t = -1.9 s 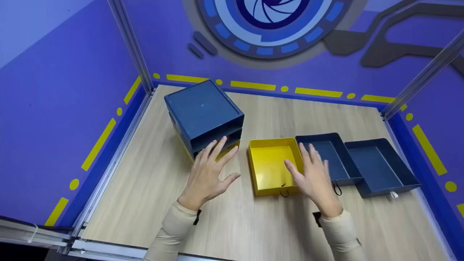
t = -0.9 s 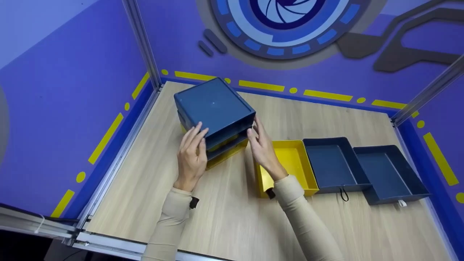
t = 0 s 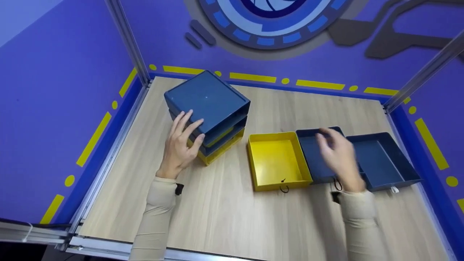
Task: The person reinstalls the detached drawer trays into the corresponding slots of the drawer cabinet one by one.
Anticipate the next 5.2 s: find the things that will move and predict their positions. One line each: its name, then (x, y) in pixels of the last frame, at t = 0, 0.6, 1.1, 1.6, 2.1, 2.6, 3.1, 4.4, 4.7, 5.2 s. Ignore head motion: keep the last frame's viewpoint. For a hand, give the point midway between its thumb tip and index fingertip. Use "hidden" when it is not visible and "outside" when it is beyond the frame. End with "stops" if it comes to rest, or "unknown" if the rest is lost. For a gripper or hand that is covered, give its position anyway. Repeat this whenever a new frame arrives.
blue drawer with white pull tab: (384, 161) (384, 161) (384, 161) (382, 161) (392, 158) (383, 151) (346, 151) (269, 152) (260, 153) (250, 148)
right hand: (320, 134) (388, 167) (399, 184) (393, 188) (407, 188) (400, 186) (367, 182) (302, 178) (292, 179) (282, 175)

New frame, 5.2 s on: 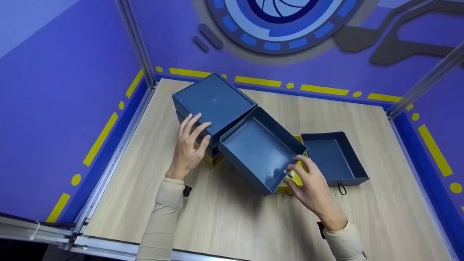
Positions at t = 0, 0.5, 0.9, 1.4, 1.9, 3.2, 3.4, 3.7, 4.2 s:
blue drawer with white pull tab: (262, 150) (255, 147) (253, 145) (253, 145) (250, 142) (245, 138) stops
right hand: (289, 178) (277, 175) (275, 172) (273, 176) (268, 170) (259, 159) stops

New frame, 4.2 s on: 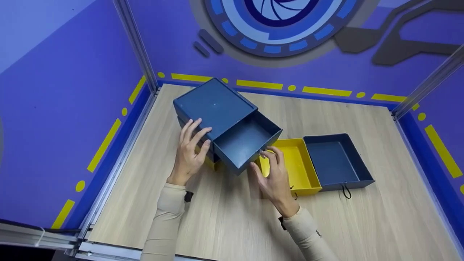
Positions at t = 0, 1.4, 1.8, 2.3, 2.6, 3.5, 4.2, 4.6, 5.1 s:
blue drawer with white pull tab: (245, 141) (244, 138) (243, 137) (242, 137) (241, 136) (239, 134) (238, 133) stops
right hand: (259, 161) (256, 158) (254, 156) (252, 154) (249, 152) (245, 146) (240, 143) (238, 141) (236, 140)

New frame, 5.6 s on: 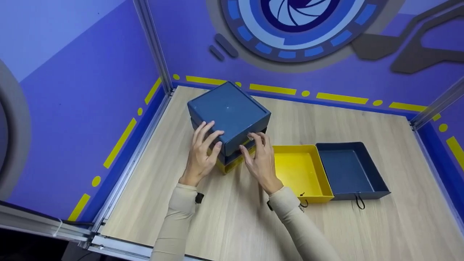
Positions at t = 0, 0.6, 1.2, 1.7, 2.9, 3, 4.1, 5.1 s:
blue drawer with black loop: (352, 171) (352, 171) (352, 171) (352, 171) (360, 175) (364, 175) (340, 167) (295, 173)
right hand: (247, 143) (278, 154) (327, 184) (348, 194) (363, 202) (366, 203) (346, 201) (308, 206)

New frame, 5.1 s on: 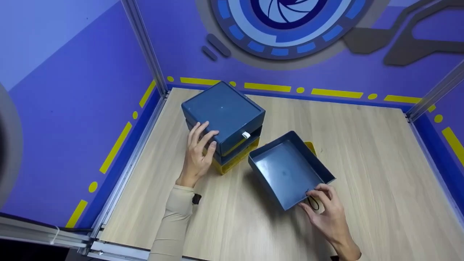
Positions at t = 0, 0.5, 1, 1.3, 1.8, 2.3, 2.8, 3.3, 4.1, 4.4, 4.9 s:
blue drawer with black loop: (291, 170) (274, 170) (264, 167) (262, 165) (258, 165) (257, 164) (255, 163) (255, 162) (253, 160) stops
right hand: (305, 202) (292, 201) (282, 198) (280, 195) (278, 192) (272, 194) (270, 191) (270, 189) (267, 184) (267, 182) (263, 178)

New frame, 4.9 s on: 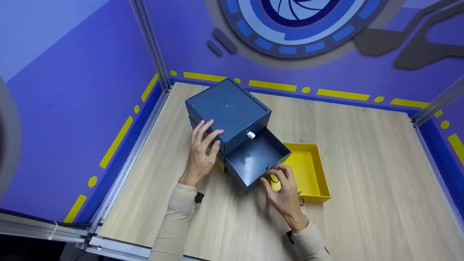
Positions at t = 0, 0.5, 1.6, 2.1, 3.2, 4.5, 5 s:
blue drawer with black loop: (256, 157) (254, 155) (252, 150) (251, 150) (247, 148) (244, 146) (244, 146)
right hand: (267, 179) (264, 176) (254, 169) (252, 168) (245, 161) (240, 156) (248, 162)

